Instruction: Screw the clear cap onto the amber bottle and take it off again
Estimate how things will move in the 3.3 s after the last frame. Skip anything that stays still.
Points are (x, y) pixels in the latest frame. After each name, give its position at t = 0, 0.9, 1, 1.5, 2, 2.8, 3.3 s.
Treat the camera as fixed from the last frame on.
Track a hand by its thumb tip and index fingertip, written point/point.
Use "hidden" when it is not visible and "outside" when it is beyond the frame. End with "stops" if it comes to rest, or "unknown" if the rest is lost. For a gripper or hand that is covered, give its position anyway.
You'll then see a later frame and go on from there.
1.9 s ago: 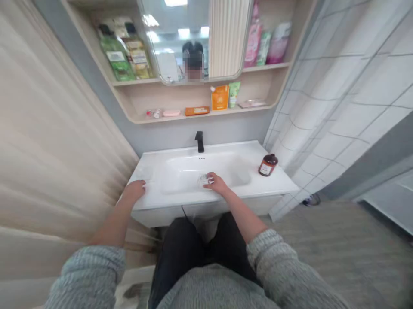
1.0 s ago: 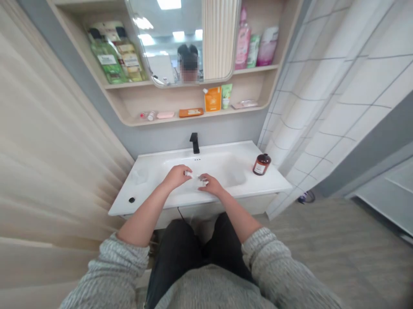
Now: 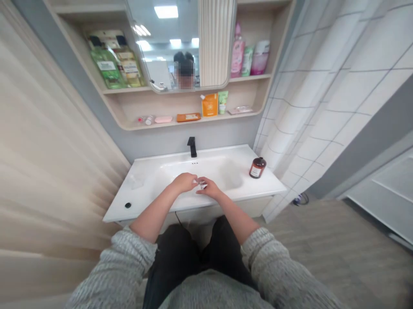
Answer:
right hand: (197, 193)/(197, 181) (196, 193)/(197, 182) (196, 193)/(197, 182) (196, 192)/(197, 182) (196, 193)/(197, 181) (205, 177)/(200, 179) (201, 182)/(199, 182)

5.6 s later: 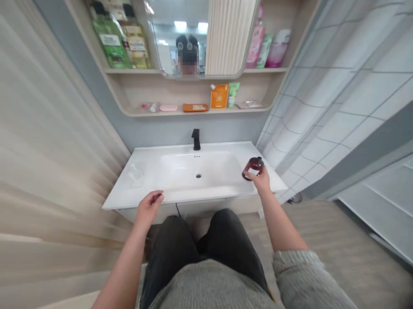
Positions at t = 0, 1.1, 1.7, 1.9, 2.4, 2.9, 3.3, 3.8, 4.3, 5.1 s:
amber bottle with white label: (253, 169) (209, 223) (215, 234) (215, 239) (212, 241) (209, 244) (206, 242) (178, 209) (120, 195) (120, 191)
small black screw cap: (156, 197) (208, 220) (215, 234) (218, 241) (211, 236) (206, 228) (204, 228) (167, 197) (104, 192) (106, 186)
left hand: (163, 196)/(161, 193) (206, 214)/(209, 210) (217, 226)/(219, 218) (212, 229)/(222, 220) (208, 230)/(209, 209) (204, 228)/(204, 211) (206, 226)/(203, 212) (171, 196)/(166, 191) (111, 188)/(101, 187) unknown
right hand: (245, 172)/(253, 166) (200, 236)/(203, 208) (204, 245)/(207, 215) (203, 251)/(206, 215) (203, 256)/(203, 218) (200, 259)/(201, 218) (198, 253)/(199, 216) (205, 195)/(205, 183) (215, 183)/(217, 177) (214, 184)/(218, 180)

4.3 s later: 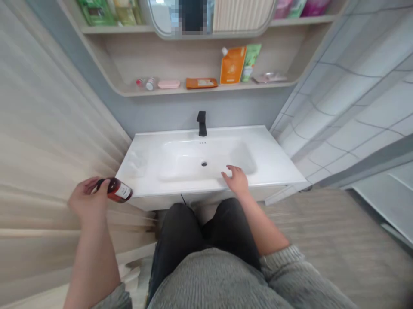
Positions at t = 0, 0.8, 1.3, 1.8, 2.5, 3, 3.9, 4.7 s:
amber bottle with white label: (117, 190) (116, 185) (114, 182) stops
small black screw cap: (102, 185) (103, 179) (103, 175) stops
clear plastic bottle: (134, 169) (134, 169) (135, 161) (163, 168) (202, 178) (204, 177) (203, 182) (202, 180)
white pump cap with tube: (130, 163) (130, 163) (131, 157) (159, 164) (198, 172) (200, 171) (199, 175) (198, 176)
right hand: (223, 173)/(226, 167) (222, 174)/(226, 170) (222, 173)/(223, 171) (223, 174)/(223, 171) (201, 190)/(200, 169) (199, 190)/(199, 171) stops

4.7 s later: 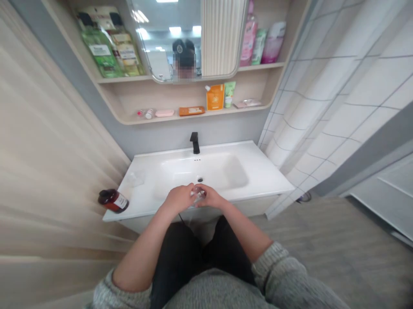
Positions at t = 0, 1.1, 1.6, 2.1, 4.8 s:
amber bottle with white label: (115, 201) (115, 201) (115, 201) (115, 201) (128, 201)
small black screw cap: (103, 196) (103, 196) (103, 196) (103, 196) (120, 192)
clear plastic bottle: (197, 196) (196, 195) (196, 196) (197, 193) (269, 179)
white pump cap with tube: (193, 191) (176, 187) (176, 188) (137, 200) hidden
left hand: (195, 192)/(193, 191) (180, 186)/(178, 187) (180, 187)/(178, 188) (142, 200)/(137, 203) (147, 200)/(131, 196)
right hand: (195, 208)/(193, 189) (194, 204)/(195, 187) (194, 205)/(195, 187) (194, 203)/(196, 187) (222, 194)/(223, 193)

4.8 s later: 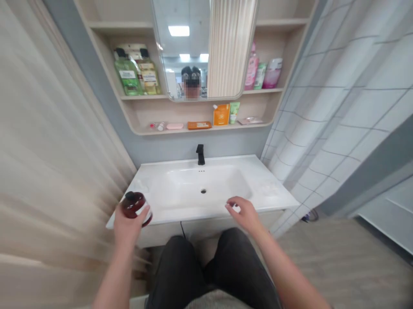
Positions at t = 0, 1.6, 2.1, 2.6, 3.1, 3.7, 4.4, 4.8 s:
amber bottle with white label: (137, 208) (201, 243) (204, 246) (210, 250) (209, 240) (197, 230) (183, 243) (180, 233)
small black screw cap: (130, 198) (203, 236) (208, 241) (231, 221) (285, 201) (284, 199) stops
clear plastic bottle: (274, 189) (274, 189) (274, 189) (274, 189) (274, 189) (272, 189) (253, 204) (226, 190)
left hand: (154, 208)/(138, 203) (210, 247)/(197, 227) (213, 250)/(201, 229) (215, 256)/(206, 233) (213, 250)/(206, 228) (203, 241)/(194, 222) (191, 249)/(183, 229) (188, 239)/(178, 223)
right hand: (228, 205)/(228, 205) (201, 238)/(202, 231) (211, 239)/(202, 244) (232, 227)/(234, 227) (282, 200)/(286, 200) (264, 193)/(281, 182) (251, 205)/(256, 193) (227, 195)/(227, 184)

